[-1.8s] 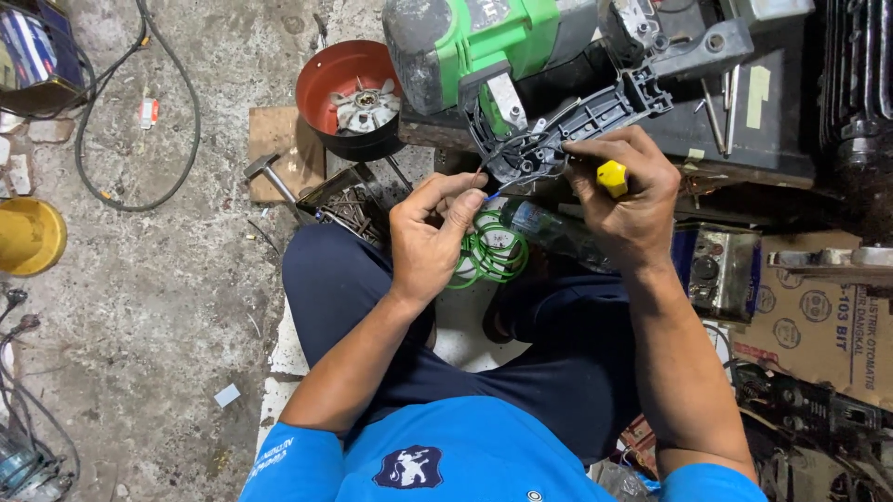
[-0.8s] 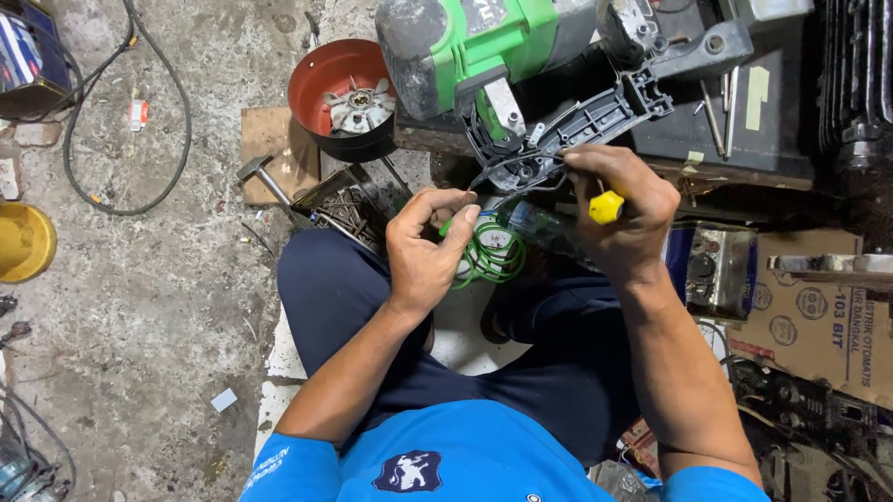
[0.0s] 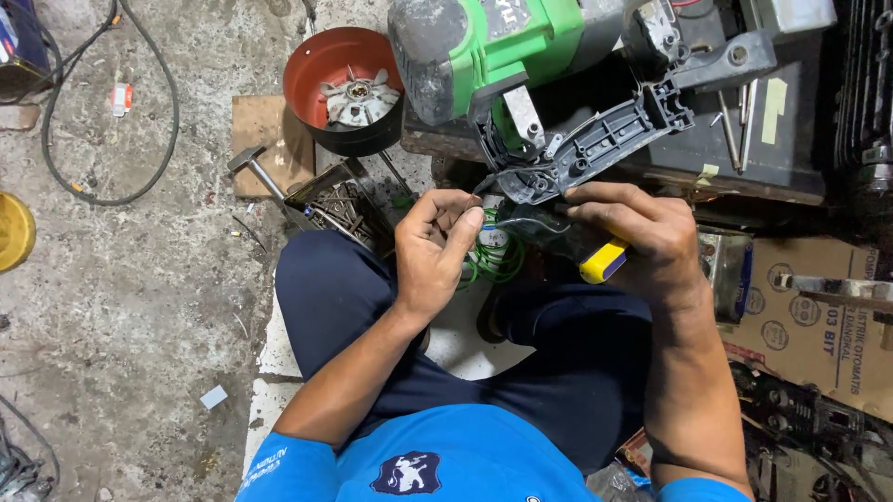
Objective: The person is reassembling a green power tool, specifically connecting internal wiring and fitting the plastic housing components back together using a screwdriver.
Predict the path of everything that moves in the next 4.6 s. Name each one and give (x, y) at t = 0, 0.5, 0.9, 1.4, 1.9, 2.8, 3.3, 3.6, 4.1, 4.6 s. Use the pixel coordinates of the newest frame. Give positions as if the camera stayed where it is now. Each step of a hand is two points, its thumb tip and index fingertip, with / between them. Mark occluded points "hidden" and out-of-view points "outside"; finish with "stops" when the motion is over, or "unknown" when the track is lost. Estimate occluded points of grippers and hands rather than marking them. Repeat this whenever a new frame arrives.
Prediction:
yellow-handled screwdriver: (601, 261) (607, 247) (617, 235) (640, 192) (645, 182) (652, 192) (667, 172) (646, 192) (691, 199) (711, 195)
green power cord: (488, 252) (491, 253) (494, 256) (480, 256) (478, 256) (502, 277) (516, 270) (517, 275) stops
thin black wires: (530, 220) (536, 213) (543, 209) (547, 191) (548, 177) (576, 154) (593, 145) (595, 151) (607, 155) (613, 168)
left hand: (477, 210)/(478, 203) (483, 214)/(482, 197) (493, 217)/(491, 196) (468, 201)/(495, 195) (466, 194)/(489, 181) (538, 178)/(563, 151) (517, 189)/(536, 168) (525, 190)/(544, 172) stops
right hand: (571, 224)/(575, 218) (576, 203)/(580, 194) (584, 194)/(588, 181) (597, 167)/(591, 160) (596, 163)/(598, 157) (594, 161)/(587, 145) (610, 143)/(608, 127) (601, 167)/(616, 142) (634, 179)/(633, 148) (657, 164)/(652, 141)

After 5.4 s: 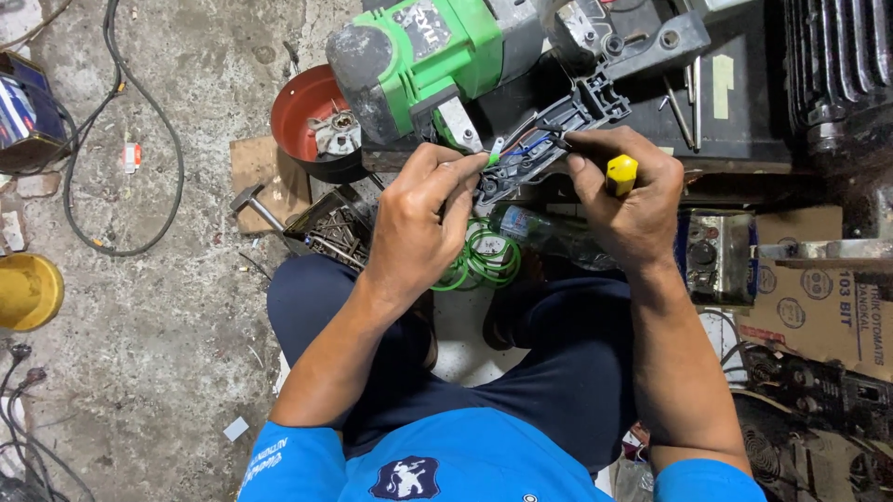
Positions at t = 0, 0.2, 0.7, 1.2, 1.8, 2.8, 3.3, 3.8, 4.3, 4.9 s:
yellow-handled screwdriver: (621, 173) (617, 181) (613, 195) (604, 183) (571, 226) (590, 211) (573, 247) (695, 83) (715, 86) (709, 104)
green power cord: (480, 257) (473, 251) (461, 252) (452, 253) (469, 265) (448, 256) (425, 242) (503, 264) stops
thin black wires: (541, 146) (538, 147) (516, 156) (513, 162) (491, 208) (519, 225) (521, 213) stops
left hand: (470, 178)/(490, 158) (454, 178)/(476, 158) (435, 180)/(442, 171) (430, 197)/(443, 172) (447, 261)/(457, 251) (497, 291)/(505, 262) (500, 256)/(504, 244) (499, 248)/(499, 244) (508, 242)/(499, 245) (506, 232)/(505, 223)
right hand: (574, 158)/(569, 138) (570, 162)/(565, 139) (559, 172)/(561, 143) (550, 156)/(558, 137) (525, 198)/(520, 177) (545, 185)/(538, 176) (535, 241)/(535, 225) (692, 110)/(727, 63) (686, 107)/(696, 92) (512, 218)/(511, 219)

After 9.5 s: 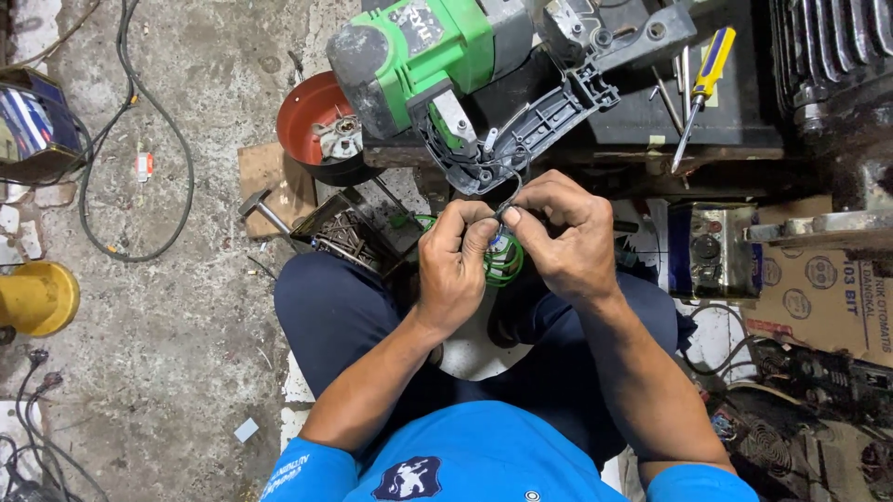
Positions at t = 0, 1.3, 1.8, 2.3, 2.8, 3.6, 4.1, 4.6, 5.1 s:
left hand: (492, 217)/(499, 222) (500, 223)/(497, 219) (497, 226)/(498, 222) (487, 220)/(498, 214) (487, 216)/(494, 219) (486, 219)/(489, 209) (494, 217)/(497, 208) (511, 220)/(499, 205) (492, 200)/(493, 197)
right hand: (509, 212)/(508, 213) (535, 200)/(525, 185) (510, 225)/(503, 203) (516, 215)/(503, 218) (517, 222)/(505, 236) (496, 228)/(513, 185) (496, 227)/(514, 214) (499, 214)/(498, 220) (500, 207)/(498, 209)

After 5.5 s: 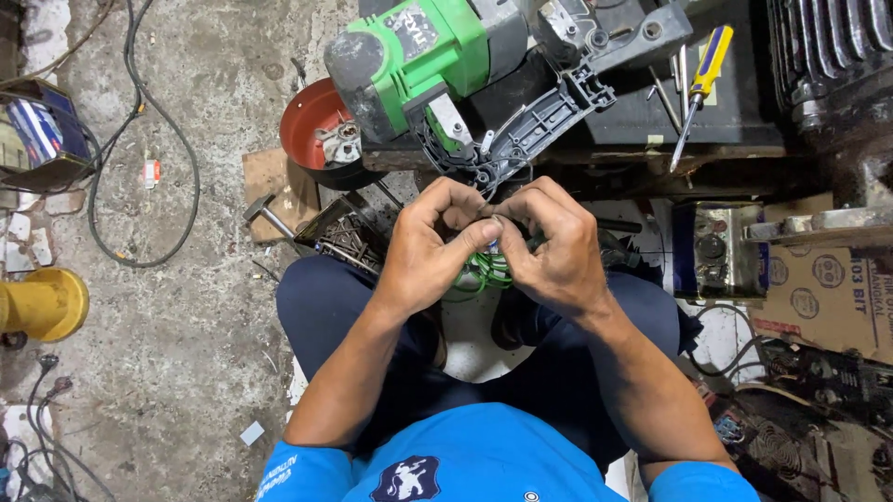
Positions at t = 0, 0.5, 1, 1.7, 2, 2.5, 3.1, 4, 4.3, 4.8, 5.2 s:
left hand: (498, 219)/(492, 210) (484, 217)/(488, 196) (481, 222)/(490, 197) (492, 234)/(509, 215) (492, 233)/(506, 213) (497, 237)/(505, 212) (486, 238)/(494, 211) (487, 219)/(495, 207) (480, 223)/(493, 208) (483, 225)/(472, 216) (493, 233)/(486, 221)
right hand: (492, 214)/(494, 215) (497, 217)/(494, 218) (500, 213)/(496, 213) (493, 219)/(510, 215) (492, 219)/(511, 209) (494, 218)/(501, 192) (517, 208)/(524, 200) (494, 230)/(491, 211) (481, 238)/(482, 211) (488, 232)/(496, 222) (493, 222)/(492, 217)

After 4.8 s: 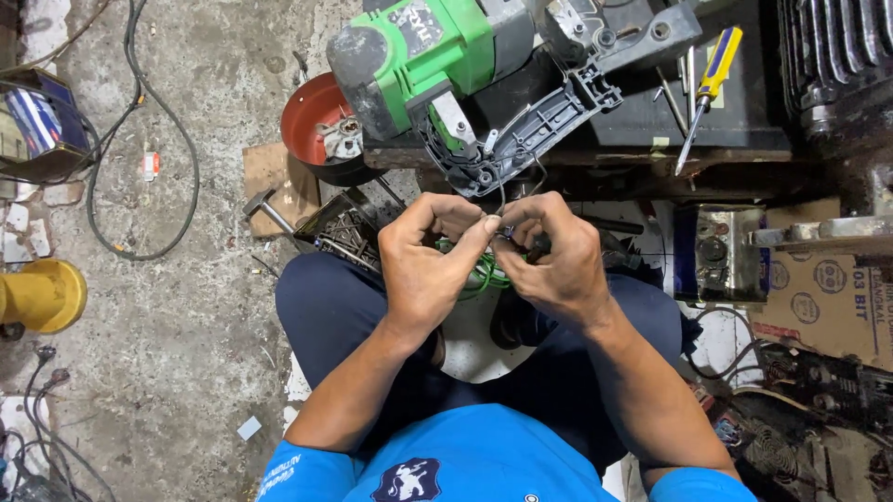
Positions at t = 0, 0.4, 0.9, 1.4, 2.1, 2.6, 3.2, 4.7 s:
left hand: (489, 220)/(479, 210) (500, 228)/(493, 216) (495, 220)/(505, 190) (512, 237)/(499, 212) (514, 224)/(500, 209) (504, 209)/(503, 187) (490, 208)/(497, 186) (495, 216)/(509, 198)
right hand: (494, 227)/(503, 217) (500, 217)/(499, 212) (508, 212)/(505, 214) (506, 218)/(509, 213) (519, 212)/(522, 210) (533, 196)/(536, 200) (584, 178)/(593, 165) (506, 222)/(511, 214)

